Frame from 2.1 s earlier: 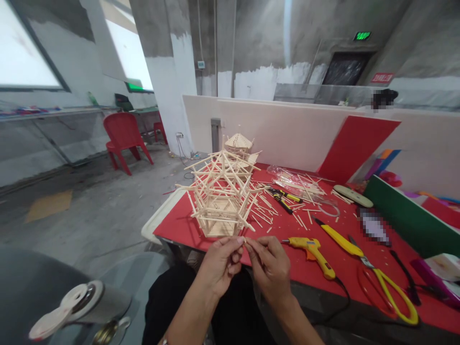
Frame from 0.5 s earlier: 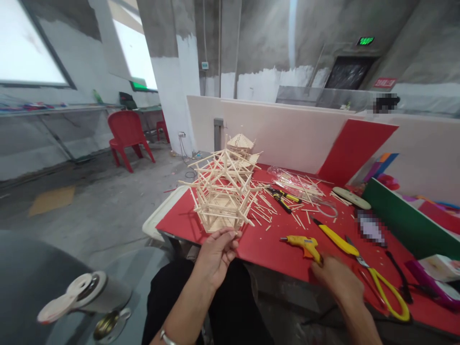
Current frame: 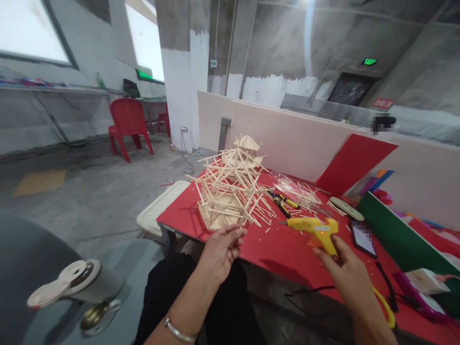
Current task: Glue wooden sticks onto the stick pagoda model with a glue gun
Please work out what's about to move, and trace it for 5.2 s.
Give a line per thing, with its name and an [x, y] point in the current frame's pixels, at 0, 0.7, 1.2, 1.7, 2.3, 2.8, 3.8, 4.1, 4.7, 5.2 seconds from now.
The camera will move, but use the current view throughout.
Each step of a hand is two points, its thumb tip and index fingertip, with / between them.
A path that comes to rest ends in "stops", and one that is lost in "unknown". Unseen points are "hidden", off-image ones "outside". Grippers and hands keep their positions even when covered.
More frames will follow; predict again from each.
yellow hot glue gun: [318, 228] [254, 203] [248, 203] stops
right hand: [316, 247]/[322, 238] [265, 211]/[268, 198] [263, 208]/[267, 201] [270, 204]/[267, 199] [268, 204]/[265, 199] [268, 203]/[265, 201] [268, 203]/[265, 201] [270, 205]/[267, 202] [272, 206]/[266, 203] [265, 206]/[266, 202]

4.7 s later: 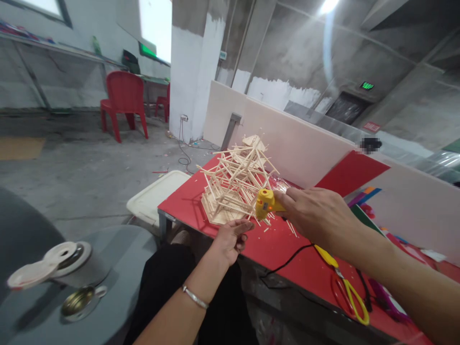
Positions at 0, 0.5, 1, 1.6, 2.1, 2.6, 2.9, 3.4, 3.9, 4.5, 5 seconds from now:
yellow hot glue gun: [267, 200] [266, 199] [265, 199] [266, 198] [266, 198] [263, 199] [264, 199] [316, 193] [331, 233] [332, 238] [329, 238]
short wooden stick: [252, 219] [251, 219] [251, 218] [253, 215] [254, 215] [254, 216] [253, 215] [254, 213] [258, 213] stops
left hand: [254, 224]/[248, 224] [252, 225]/[247, 224] [253, 223]/[248, 222] [254, 222]/[250, 219] [256, 221]/[252, 218] [256, 221]/[251, 219] [256, 222]/[252, 219] stops
right hand: [290, 206]/[283, 203] [284, 205]/[282, 201] [286, 202]/[282, 200] [286, 201]/[282, 197] [290, 201]/[280, 197] [288, 201]/[279, 197] [288, 202]/[280, 200] [320, 207]/[322, 202] [332, 245]/[334, 242] [333, 247]/[331, 249] [329, 247]/[329, 249]

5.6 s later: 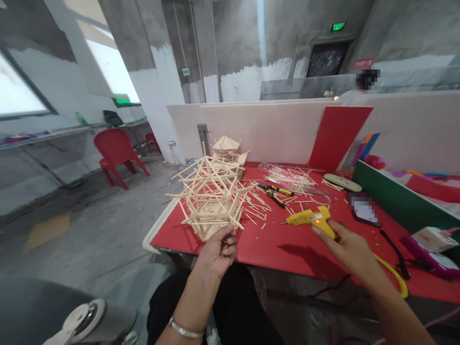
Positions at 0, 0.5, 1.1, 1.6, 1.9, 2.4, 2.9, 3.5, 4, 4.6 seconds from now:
yellow hot glue gun: [316, 218] [280, 228] [284, 229] stops
right hand: [315, 230]/[318, 228] [287, 228]/[289, 229] [237, 233]/[236, 226] [237, 229]/[236, 226] stops

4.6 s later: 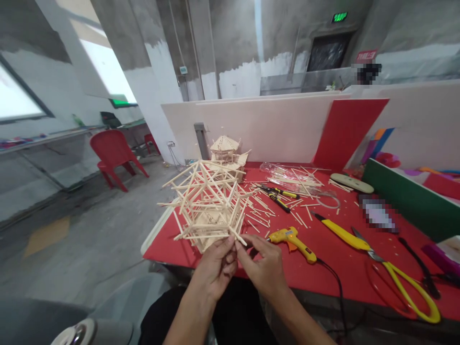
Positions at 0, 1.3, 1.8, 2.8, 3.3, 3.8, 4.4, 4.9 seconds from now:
short wooden stick: hidden hidden hidden [221, 274] [235, 278] [229, 259] [234, 242] [235, 240]
left hand: [236, 238]/[233, 243] [236, 236]/[235, 243] [236, 235]/[235, 245] [221, 253]/[231, 254] [235, 277]/[232, 273] [228, 258]/[224, 255] [231, 244]/[228, 241] [232, 243]/[229, 240]
right hand: [241, 245]/[238, 239] [241, 244]/[237, 240] [241, 244]/[238, 240] [232, 280]/[230, 277] [238, 279]/[234, 278] [265, 265]/[260, 260] [298, 248]/[303, 248] [299, 245]/[302, 244]

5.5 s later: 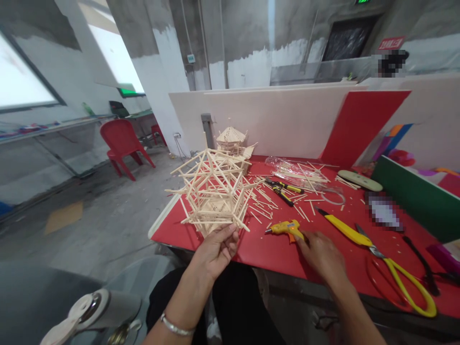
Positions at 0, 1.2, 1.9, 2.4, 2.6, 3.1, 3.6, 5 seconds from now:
yellow hot glue gun: [290, 229] [290, 229] [269, 191] [244, 197] [239, 198] [239, 199] [244, 200] [254, 198]
right hand: [299, 236]/[301, 236] [296, 234]/[298, 235] [272, 212]/[283, 192] [262, 205]/[254, 190] [258, 204]/[249, 191] [257, 203]/[248, 192] [261, 204]/[252, 193] [273, 207]/[266, 191]

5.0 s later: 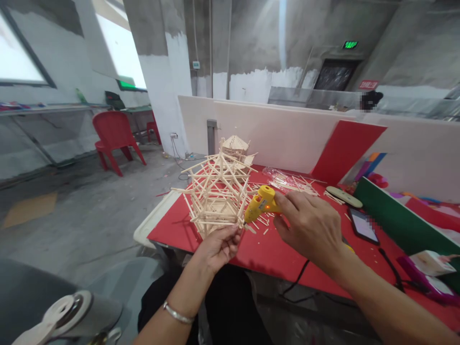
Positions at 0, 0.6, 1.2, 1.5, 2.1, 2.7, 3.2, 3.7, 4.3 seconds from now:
yellow hot glue gun: [263, 201] [266, 199] [270, 199] [267, 199] [267, 199] [269, 198] [274, 198] [300, 234] [308, 237]
right hand: [283, 210]/[276, 195] [280, 209]/[276, 194] [283, 209]/[279, 193] [281, 209]/[277, 193] [282, 210]/[277, 193] [283, 210]/[278, 193] [281, 212]/[285, 191] [298, 241]/[306, 236] [250, 233]/[251, 227]

